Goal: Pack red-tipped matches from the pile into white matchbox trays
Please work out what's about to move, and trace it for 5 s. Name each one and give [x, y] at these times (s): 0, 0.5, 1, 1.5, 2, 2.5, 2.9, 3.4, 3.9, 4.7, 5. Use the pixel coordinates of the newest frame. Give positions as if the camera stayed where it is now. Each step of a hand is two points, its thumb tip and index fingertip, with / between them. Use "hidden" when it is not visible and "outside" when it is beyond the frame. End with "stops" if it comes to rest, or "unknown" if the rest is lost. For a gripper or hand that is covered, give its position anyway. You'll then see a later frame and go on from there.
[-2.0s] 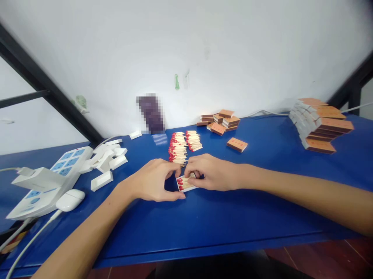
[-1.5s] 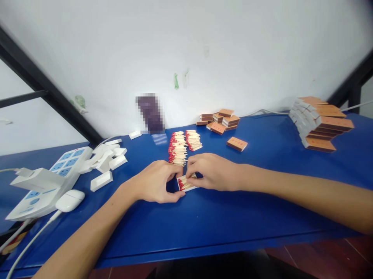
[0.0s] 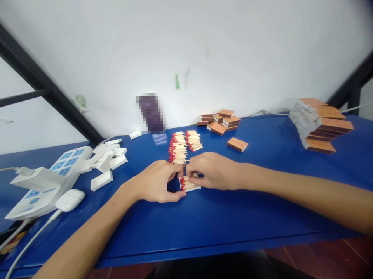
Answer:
left hand: [185, 195]/[174, 183] [177, 173]/[175, 171] [172, 169]/[173, 168] [172, 171]/[173, 172] [173, 172]/[173, 172] [167, 166]/[171, 165] [172, 169]/[172, 169] [173, 171]/[174, 172] [174, 167]/[176, 167] [172, 170]/[175, 172] [172, 171]/[175, 173]
right hand: [193, 180]/[194, 182] [188, 169]/[188, 171] [190, 189]/[188, 179] [192, 167]/[186, 166] [193, 162]/[188, 161] [193, 162]/[193, 164] [192, 160]/[192, 164] [193, 161]/[193, 163] [194, 159]/[189, 162] [193, 162]/[186, 163] [191, 165]/[182, 164]

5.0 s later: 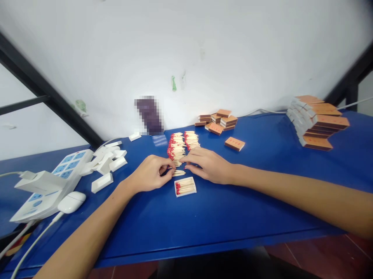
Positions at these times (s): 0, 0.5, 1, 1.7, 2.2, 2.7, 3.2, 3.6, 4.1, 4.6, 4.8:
left hand: [171, 172]/[174, 173] [169, 175]/[178, 174] [174, 177]/[175, 172] [174, 176]/[175, 173] [173, 175]/[174, 172] [164, 172]/[170, 172] [164, 173]/[171, 173] [164, 172]/[171, 172] [164, 167]/[170, 167] [167, 168]/[169, 169] [166, 169]/[170, 171]
right hand: [189, 166]/[180, 164] [193, 166]/[195, 168] [195, 166]/[194, 167] [191, 168]/[191, 171] [190, 170]/[183, 172] [192, 170]/[183, 174] [191, 171]/[182, 175] [190, 170]/[180, 172] [189, 170]/[178, 169] stops

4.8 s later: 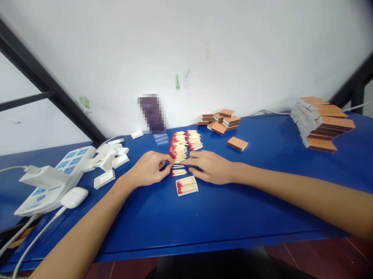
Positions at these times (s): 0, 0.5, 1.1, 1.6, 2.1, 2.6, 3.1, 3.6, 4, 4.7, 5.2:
left hand: [168, 168]/[172, 169] [166, 164]/[172, 165] [166, 165]/[173, 165] [167, 167]/[174, 168] [173, 174]/[175, 171] [179, 172]/[176, 172] [182, 171]/[181, 172] [182, 171]/[180, 171] [181, 169]/[177, 170] stops
right hand: [190, 169]/[180, 165] [191, 169]/[181, 166] [191, 169]/[181, 166] [191, 169]/[183, 168] [190, 170]/[183, 169] [188, 174]/[184, 170] [190, 171]/[188, 171] [190, 170]/[191, 171] stops

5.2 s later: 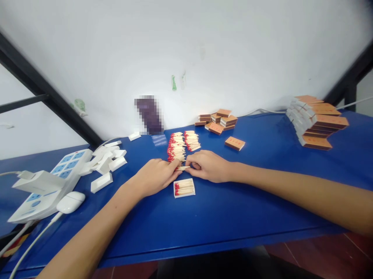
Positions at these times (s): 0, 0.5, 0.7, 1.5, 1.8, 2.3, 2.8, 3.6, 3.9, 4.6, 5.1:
small bunch of red-tipped matches: [182, 168] [182, 168] [183, 167] [184, 181] [186, 184] [183, 188] [184, 186] [185, 187] [186, 188] hidden hidden
left hand: [180, 171]/[175, 169] [180, 172]/[175, 170] [180, 172]/[176, 170] [183, 185]/[173, 189] [184, 189]/[175, 193] [184, 199]/[177, 193] [188, 199]/[177, 188] [187, 190]/[183, 185] [185, 188]/[181, 186] [167, 164]/[169, 165] [166, 165]/[168, 164]
right hand: [187, 170]/[191, 171] [187, 170]/[189, 171] [187, 170]/[189, 171] [191, 185]/[193, 185] [193, 188]/[196, 187] [193, 190]/[195, 189] [192, 189]/[195, 191] [195, 187]/[198, 189] [194, 190]/[197, 188] [189, 182]/[185, 173] [188, 168]/[182, 165]

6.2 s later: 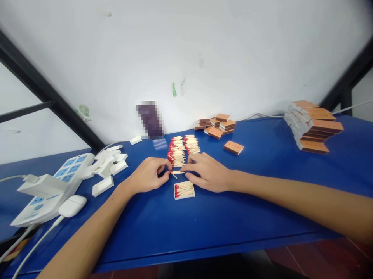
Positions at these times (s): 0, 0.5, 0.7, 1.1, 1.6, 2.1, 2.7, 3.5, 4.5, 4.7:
left hand: [165, 173]/[170, 173] [166, 174]/[169, 173] [167, 173]/[168, 173] [166, 173]/[167, 173] [167, 175]/[173, 173] [168, 175]/[174, 172] [168, 175]/[175, 171] [171, 178]/[176, 172] [173, 177]/[175, 176] [174, 176]/[175, 176]

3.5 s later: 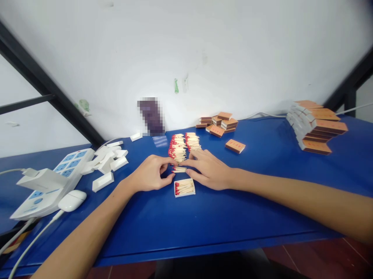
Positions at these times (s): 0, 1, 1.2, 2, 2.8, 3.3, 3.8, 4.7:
small bunch of red-tipped matches: [180, 169] [181, 172] [181, 171] [182, 170] [184, 169] [184, 168] [184, 167] [183, 185]
left hand: [172, 175]/[177, 169] [174, 174]/[176, 173] [175, 173]/[176, 173] [177, 172]/[177, 171] [179, 171]/[176, 172] [180, 172]/[176, 172] [180, 173]/[176, 176] [176, 184]/[174, 183]
right hand: [187, 171]/[179, 167] [190, 169]/[186, 171] [190, 169]/[186, 171] [189, 169]/[189, 172] [187, 170]/[190, 171] [187, 169]/[191, 171] [188, 170]/[192, 174] [193, 186]/[193, 187]

